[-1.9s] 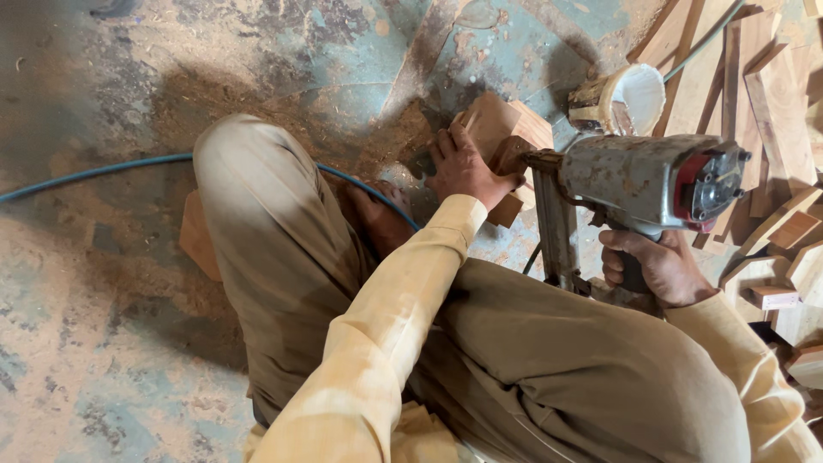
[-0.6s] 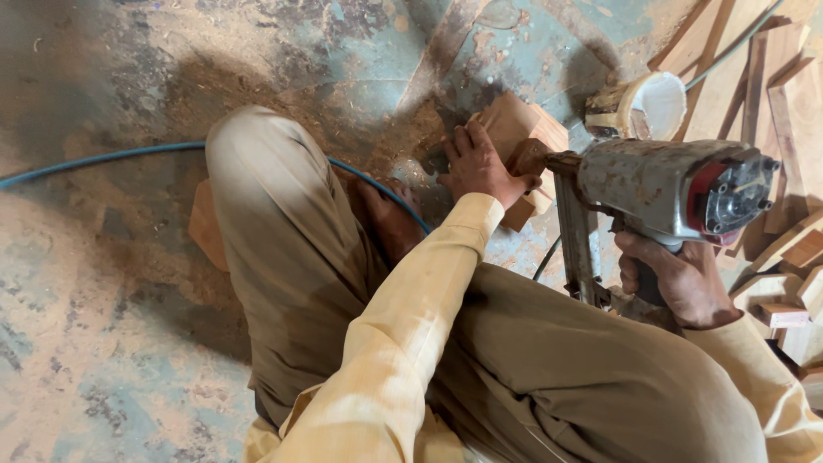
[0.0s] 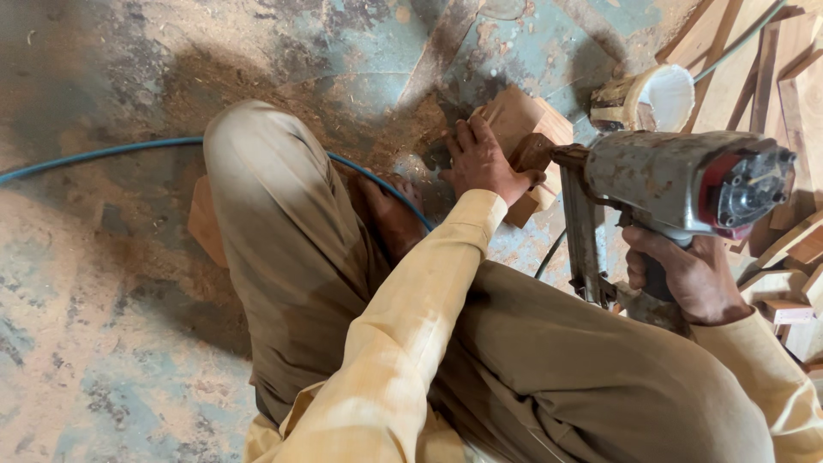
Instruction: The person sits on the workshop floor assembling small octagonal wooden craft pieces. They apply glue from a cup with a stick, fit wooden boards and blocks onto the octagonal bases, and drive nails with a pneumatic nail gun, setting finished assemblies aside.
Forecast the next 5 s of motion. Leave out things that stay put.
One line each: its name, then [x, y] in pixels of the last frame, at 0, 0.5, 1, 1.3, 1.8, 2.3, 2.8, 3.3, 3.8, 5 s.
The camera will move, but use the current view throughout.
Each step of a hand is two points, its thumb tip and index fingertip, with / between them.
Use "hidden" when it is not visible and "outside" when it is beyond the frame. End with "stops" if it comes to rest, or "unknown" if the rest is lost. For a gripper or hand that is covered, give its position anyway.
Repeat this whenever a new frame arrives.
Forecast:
silver and red pneumatic nail gun: [651, 203] [652, 202] [660, 189] [660, 186] [644, 181] [658, 215] [636, 193] [641, 190] [652, 182] [637, 180]
right hand: [631, 235]/[632, 234] [633, 234]/[632, 229] [642, 221]/[639, 216] [641, 216]/[631, 211] [635, 212]/[630, 213] [639, 254]/[643, 265] [621, 229]/[623, 236] [623, 229]/[625, 237] [635, 221]/[634, 226] [620, 210]/[620, 218]

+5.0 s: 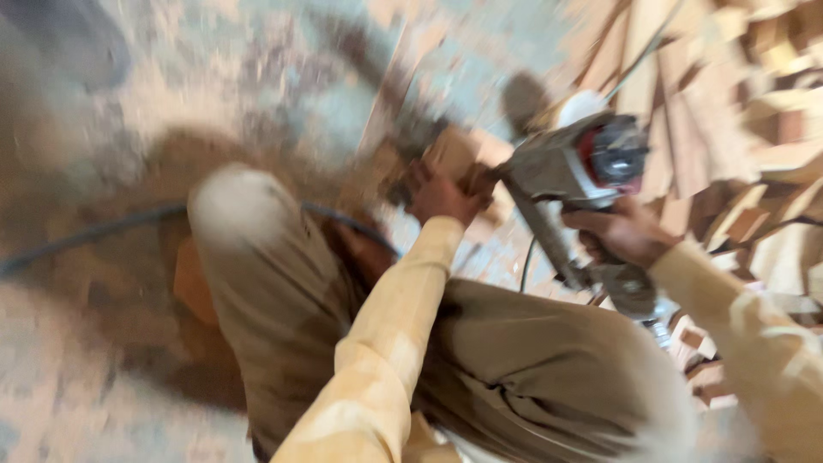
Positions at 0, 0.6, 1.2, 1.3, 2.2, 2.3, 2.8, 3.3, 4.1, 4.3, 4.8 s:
silver and red pneumatic nail gun: [575, 190] [592, 253] [575, 240] [572, 239] [583, 250] [572, 247] [559, 234] [567, 230] [568, 293] [573, 288] [559, 287]
L-shaped wooden jig: [451, 157] [459, 157] [463, 159] [463, 159] [461, 156] [461, 153] [464, 154] [465, 156] [459, 152] [459, 153] [443, 178]
left hand: [500, 189]/[423, 152] [492, 180]/[423, 135] [493, 186]/[430, 137] [494, 186]/[432, 139] [491, 182]/[428, 141] [492, 177]/[426, 135] [500, 175]/[431, 130] [491, 179]/[433, 138] [497, 172]/[423, 125] [493, 175]/[424, 129] [438, 168]/[417, 155]
right hand: [566, 217]/[568, 225] [578, 289]/[584, 300] [572, 283]/[583, 306] [569, 281]/[584, 307] [596, 318]/[578, 299] [585, 319]/[569, 299] [557, 278]/[569, 294] [574, 271]/[560, 232] [563, 329]/[572, 314] [541, 305]/[557, 290] [505, 283]/[537, 264]

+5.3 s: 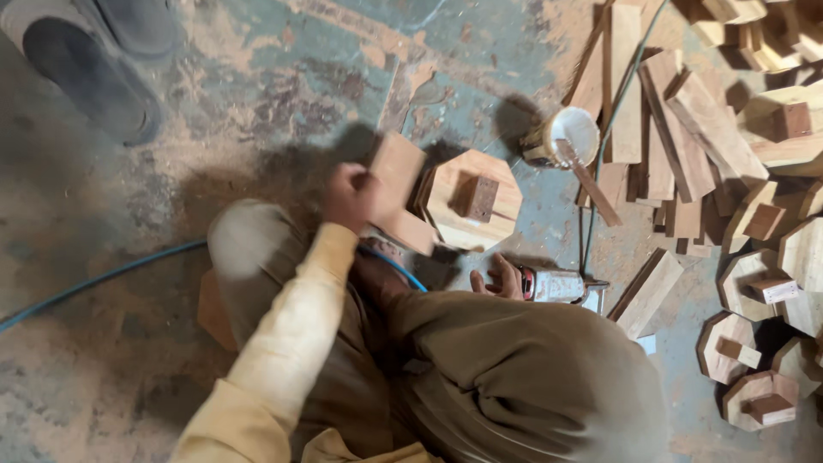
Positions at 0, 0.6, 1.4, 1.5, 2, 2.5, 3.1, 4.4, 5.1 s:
L-shaped wooden jig: [393, 190] [395, 176] [380, 181] [379, 178] [375, 183] [379, 174] [364, 172] [364, 166] [379, 164]
left hand: [378, 170]/[366, 163] [370, 167]/[381, 159] [377, 188]/[396, 191] [374, 185]/[393, 193] [369, 175]/[388, 174] [365, 196]/[399, 206] [365, 187]/[384, 185] [346, 163]/[359, 164] [355, 162]/[368, 166]
right hand: [466, 255]/[497, 231] [443, 255]/[453, 232] [391, 215]/[373, 164] [394, 212]/[378, 155] [384, 233]/[386, 161] [365, 246]/[366, 172] [353, 260]/[360, 180] [432, 261]/[466, 230] [445, 238]/[459, 223]

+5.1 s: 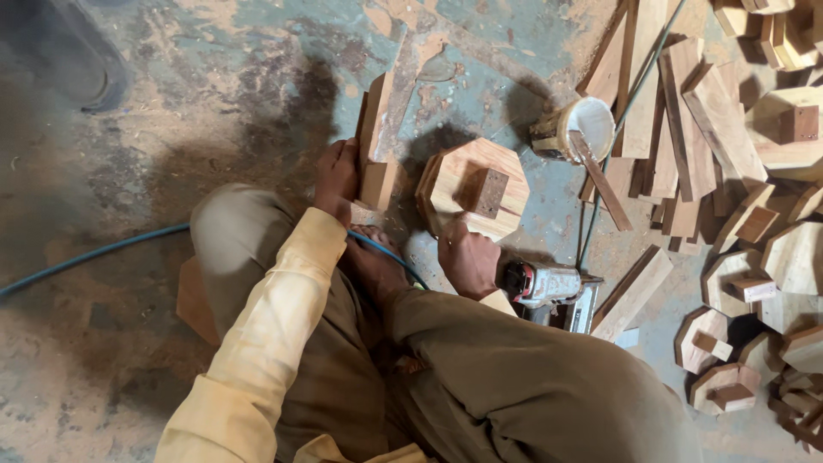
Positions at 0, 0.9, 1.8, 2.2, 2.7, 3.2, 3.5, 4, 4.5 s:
L-shaped wooden jig: [377, 144] [386, 147] [322, 134] [320, 127] [326, 129] [328, 128] [328, 130] [342, 138] [347, 164]
octagonal wooden base with block: [480, 190] [494, 180] [486, 207] [563, 255] hidden hidden hidden hidden hidden
left hand: [351, 140]/[364, 144] [357, 139]/[368, 152] [292, 117]/[280, 107] [307, 115]/[277, 106] [316, 110]/[293, 98] [325, 119]/[294, 103] [326, 120]/[299, 106] [348, 144]/[329, 123] [401, 219]/[391, 205]
right hand: [444, 228]/[459, 212] [434, 206]/[488, 170] [455, 218]/[487, 188] [546, 259]/[546, 250] [697, 279]/[751, 268] [508, 310]/[523, 299] [500, 309]/[513, 297] [609, 382]/[615, 350] [631, 429]/[665, 406]

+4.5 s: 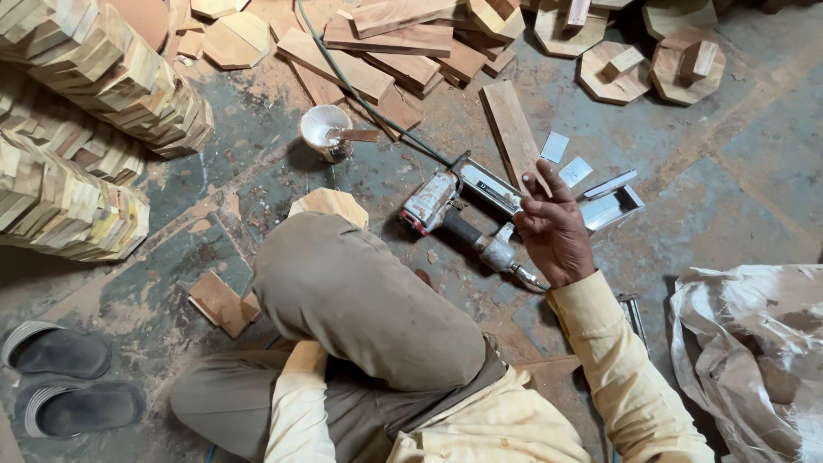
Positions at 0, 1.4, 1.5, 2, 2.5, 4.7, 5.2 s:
blue air hose: hidden [309, 260] [309, 259] [281, 313] stops
left hand: [338, 281]/[327, 282] [246, 276]/[240, 271] [249, 282]/[249, 279] [323, 310]/[318, 301] [194, 194]/[180, 181] [450, 55]/[427, 28] [386, 38]/[380, 28]
right hand: [531, 205]/[539, 165] [647, 112]/[621, 103] [636, 106]/[608, 93] [515, 109]/[513, 117] [527, 134]/[534, 145] outside [442, 145]/[446, 122]

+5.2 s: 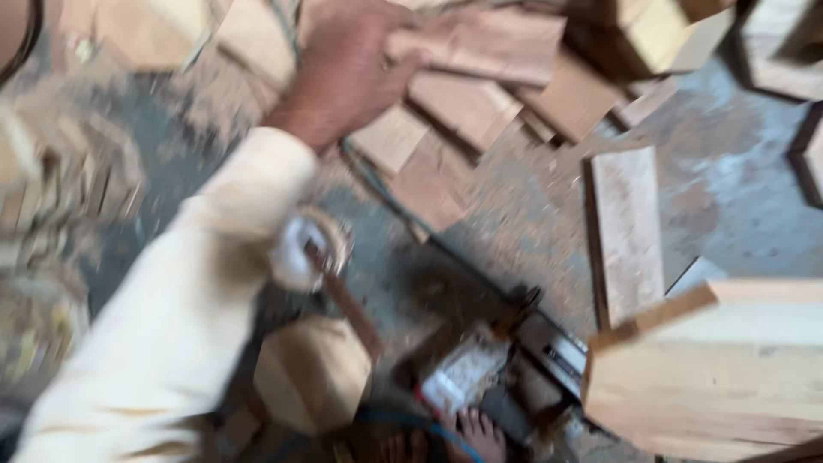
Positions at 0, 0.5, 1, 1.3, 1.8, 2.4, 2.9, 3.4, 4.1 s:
L-shaped wooden jig: [234, 431] [234, 431] [202, 437] [208, 426] [199, 429] [282, 410] [296, 394] [297, 389] [302, 385]
plain octagonal wooden base: [714, 373] [388, 426] [342, 338] [348, 332] [341, 321] [343, 320] [353, 306] [349, 309] [347, 312]
left hand: [415, 53]/[406, 24] [165, 433]/[138, 414] [215, 395]/[198, 400] [221, 385]/[207, 390] [200, 386]/[189, 388] [275, 380]/[268, 372] [290, 364]/[290, 349] [291, 361]/[305, 353] [287, 363]/[303, 347]
right hand: [492, 407]/[507, 363] [417, 403]/[411, 375] [356, 349]/[350, 324] [373, 361]/[371, 345] [367, 349]/[372, 340] [366, 355]/[369, 350] [387, 333]/[374, 338] [385, 345]/[377, 339] [374, 354]/[379, 355]

